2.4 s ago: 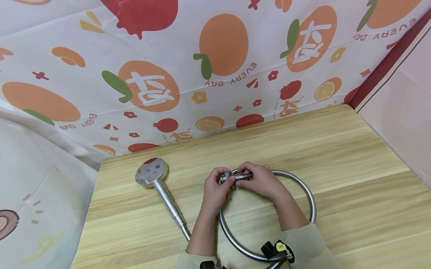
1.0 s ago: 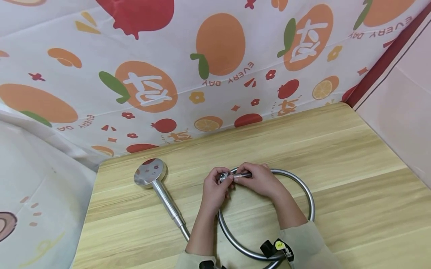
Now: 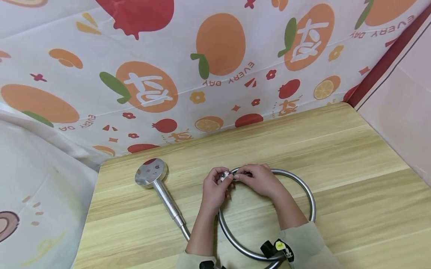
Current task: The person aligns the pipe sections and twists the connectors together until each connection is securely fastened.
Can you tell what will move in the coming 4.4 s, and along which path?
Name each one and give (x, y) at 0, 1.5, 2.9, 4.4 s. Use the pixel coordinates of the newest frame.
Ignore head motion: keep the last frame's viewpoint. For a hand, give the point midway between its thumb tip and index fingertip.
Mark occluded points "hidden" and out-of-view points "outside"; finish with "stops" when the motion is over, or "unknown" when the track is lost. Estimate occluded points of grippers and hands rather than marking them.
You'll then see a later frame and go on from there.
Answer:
small chrome pipe fitting: (224, 176) (227, 174) (228, 175) (231, 183)
left hand: (219, 174) (219, 172) (220, 174) (228, 181)

